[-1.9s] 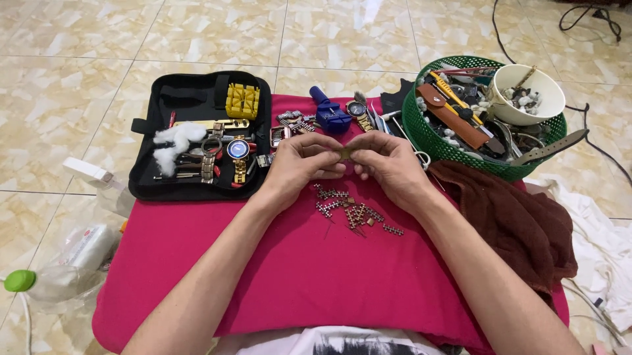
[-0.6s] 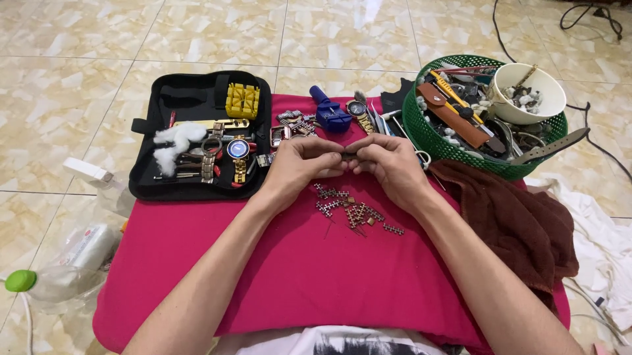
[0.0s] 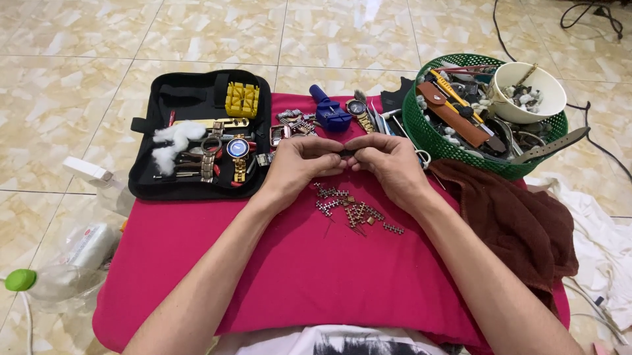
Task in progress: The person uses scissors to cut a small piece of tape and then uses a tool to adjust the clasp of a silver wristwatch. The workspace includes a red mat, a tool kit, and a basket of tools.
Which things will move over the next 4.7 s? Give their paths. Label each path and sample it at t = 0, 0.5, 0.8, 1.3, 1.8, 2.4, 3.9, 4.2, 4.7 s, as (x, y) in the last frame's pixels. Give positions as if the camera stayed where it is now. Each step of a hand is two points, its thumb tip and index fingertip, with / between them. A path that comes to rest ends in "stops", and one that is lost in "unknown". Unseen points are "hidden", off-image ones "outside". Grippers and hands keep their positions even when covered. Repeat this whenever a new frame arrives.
right hand: (356, 156)/(347, 145) (353, 154)/(348, 146) (351, 155)/(346, 146) (351, 157)/(345, 146) (351, 157)/(345, 143) (353, 152)/(346, 147) (353, 147)/(347, 149) (355, 144)/(346, 151) (345, 153)/(337, 157)

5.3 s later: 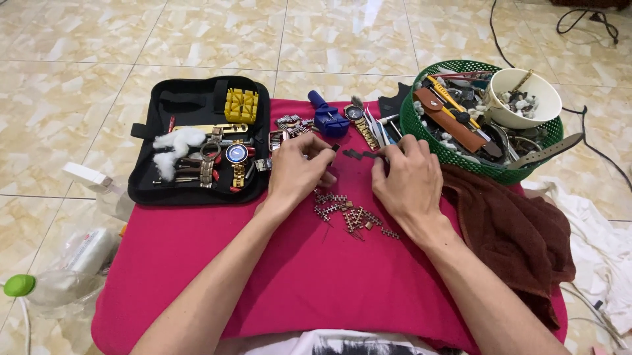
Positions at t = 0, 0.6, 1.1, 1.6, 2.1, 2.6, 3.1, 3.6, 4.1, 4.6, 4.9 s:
small black piece of tape: (335, 148) (295, 123) (316, 143) (336, 156) (334, 160) (335, 159) (333, 150) (333, 134) (331, 128) stops
small white-handled scissors: (395, 128) (395, 128) (395, 128) (395, 128) (395, 128) (395, 128) (384, 160) (351, 162) (346, 171) stops
silver wristwatch with white dial: (264, 164) (303, 151) (284, 158) (264, 165) stops
silver tweezers: (378, 131) (378, 131) (378, 131) (378, 131) (384, 140) (393, 159) (394, 146) stops
left hand: (330, 159)/(335, 156) (292, 132)/(294, 129) (312, 147)/(314, 143) (330, 161)/(332, 157) (330, 164)/(332, 160) (330, 163)/(331, 160) (331, 156)/(334, 152) (336, 137)/(335, 133) (335, 131)/(334, 130) (330, 131)/(329, 129) (330, 132)/(329, 131)
right hand: (381, 162)/(384, 157) (362, 168)/(353, 159) (346, 172)/(351, 168) (406, 164)/(395, 152) (403, 182)/(395, 159) (408, 191)/(409, 168) (389, 173)/(381, 148) (351, 172)/(348, 145) (341, 189)/(340, 152) (339, 191)/(337, 157) (341, 193)/(337, 158)

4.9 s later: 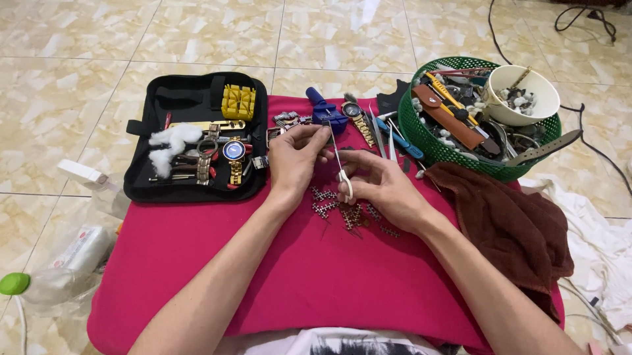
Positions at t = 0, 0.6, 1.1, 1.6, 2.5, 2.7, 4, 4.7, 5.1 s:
small black piece of tape: (327, 125) (326, 126) (329, 127) (331, 128) (331, 135) stops
left hand: (328, 129)/(326, 128) (327, 129)/(328, 127) (330, 132)/(331, 128) (330, 132)/(332, 131) (329, 138)/(336, 145) (332, 139)/(337, 147) (332, 142)/(336, 140) (330, 138)/(334, 136) (329, 137)/(331, 135)

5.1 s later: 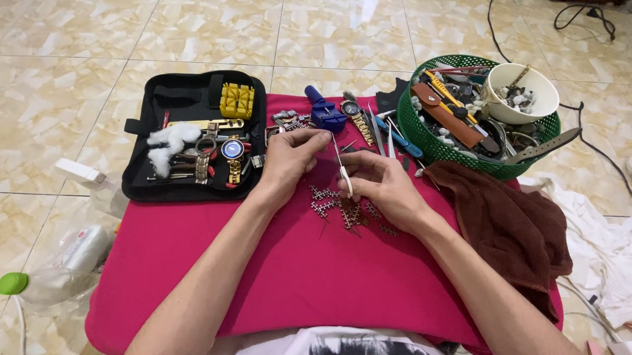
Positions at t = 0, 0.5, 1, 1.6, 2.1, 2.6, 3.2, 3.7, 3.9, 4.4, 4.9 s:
small black piece of tape: (330, 133) (328, 135) (328, 135) (329, 138) (328, 136) (329, 136) (329, 143) (325, 151) (325, 151) (325, 133) (322, 129)

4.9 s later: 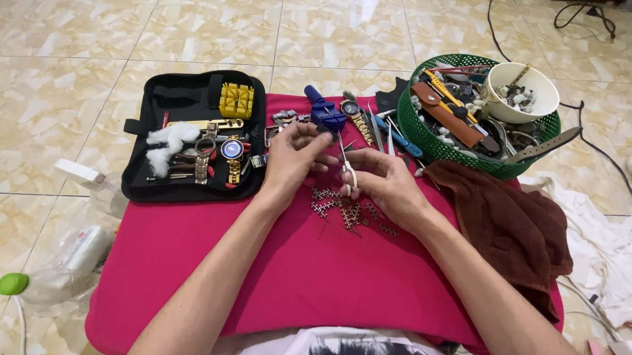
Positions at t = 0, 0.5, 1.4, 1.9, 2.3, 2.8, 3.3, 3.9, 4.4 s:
small black piece of tape: (322, 129) (318, 131) (315, 131) (321, 136) (322, 136) (321, 136) (326, 141) (334, 146) (339, 150)
small white-handled scissors: (347, 164) (344, 166) (345, 164) (342, 165) (342, 165) (344, 165) (374, 163) (369, 161) (376, 132)
left hand: (328, 136)/(323, 133) (330, 139)/(323, 135) (326, 136)/(320, 125) (329, 136)/(325, 132) (330, 136)/(326, 135) (329, 140)/(325, 131) (322, 143)/(328, 130) (329, 149)/(338, 139) (331, 153)/(340, 144)
right hand: (342, 177)/(340, 158) (340, 182)/(337, 160) (338, 182)/(339, 158) (340, 180)/(338, 159) (340, 184)/(338, 161) (341, 187)/(343, 150) (380, 172)/(376, 168) (379, 174)/(373, 163) (389, 161)/(380, 149)

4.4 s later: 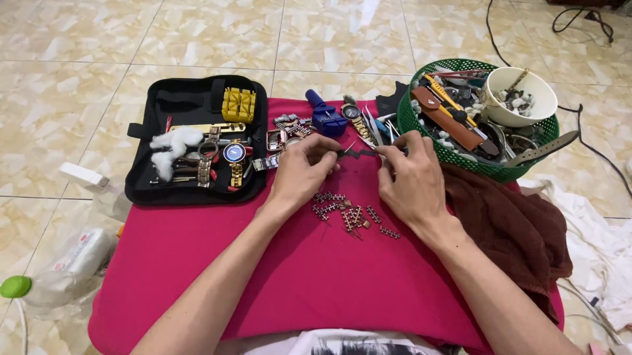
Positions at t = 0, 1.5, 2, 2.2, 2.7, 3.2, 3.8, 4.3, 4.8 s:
small black piece of tape: (341, 153) (355, 162) (361, 155) (361, 154) (361, 154) (362, 152) (355, 161) (359, 165) (358, 155)
small white-handled scissors: (377, 135) (390, 132) stops
silver wristwatch with white dial: (290, 146) (290, 146) (290, 146) (290, 146) (290, 146) (290, 146) (301, 151) (309, 152) (330, 153)
left hand: (333, 156)/(342, 147) (330, 194)/(330, 181) (351, 213)/(348, 194) (334, 197)/(340, 188) (335, 211)/(340, 197) (349, 213)/(352, 201) (307, 166)/(302, 140) (313, 174)/(305, 156) (336, 145)/(332, 142)
right hand: (390, 164)/(381, 152) (366, 166)/(348, 157) (370, 157)/(355, 149) (371, 156)/(359, 148) (371, 155)/(359, 148) (371, 155)/(359, 147) (363, 161)/(350, 154) (367, 163)/(354, 161) (363, 161)/(358, 152)

